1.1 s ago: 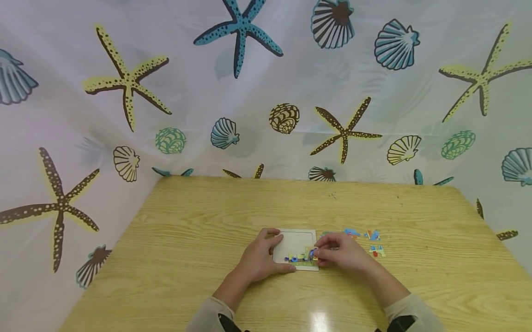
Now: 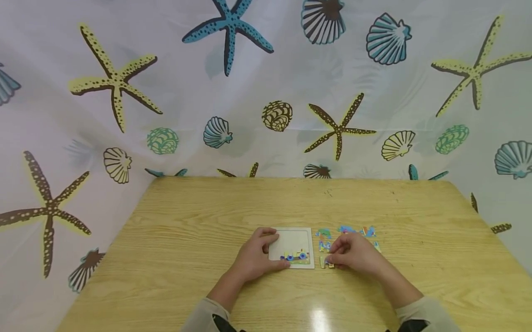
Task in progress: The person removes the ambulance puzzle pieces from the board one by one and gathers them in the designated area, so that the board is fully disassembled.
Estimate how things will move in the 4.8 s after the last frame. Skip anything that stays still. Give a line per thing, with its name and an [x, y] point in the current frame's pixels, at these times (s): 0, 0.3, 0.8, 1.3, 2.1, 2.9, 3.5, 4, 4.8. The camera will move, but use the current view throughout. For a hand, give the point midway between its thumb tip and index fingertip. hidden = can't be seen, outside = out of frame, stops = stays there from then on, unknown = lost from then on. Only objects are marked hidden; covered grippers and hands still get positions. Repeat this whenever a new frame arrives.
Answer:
puzzle piece with blue wheel and red-blue tab: [289, 258] [289, 258] [289, 258] [289, 258] [289, 258] [291, 256] [301, 255] [314, 263] [347, 261]
right hand: [309, 248] [309, 249] [297, 243] [280, 243] [279, 244] [276, 245] [287, 242] [299, 249] [326, 247]

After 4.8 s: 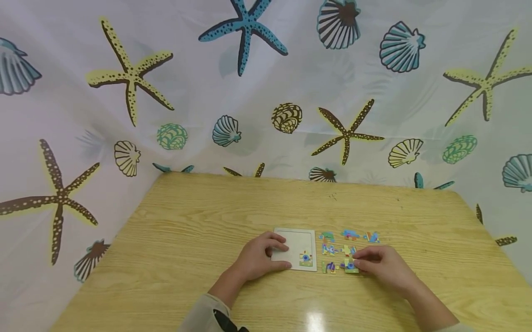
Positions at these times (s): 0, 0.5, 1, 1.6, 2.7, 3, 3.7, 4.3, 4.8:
yellow-green puzzle piece with blue wheel: [306, 258] [306, 258] [306, 258] [306, 258] [306, 257] [308, 257] [328, 262] [356, 259] [372, 264]
right hand: [330, 250] [332, 254] [328, 250] [302, 249] [285, 246] [288, 244] [309, 246] [333, 246] [349, 251]

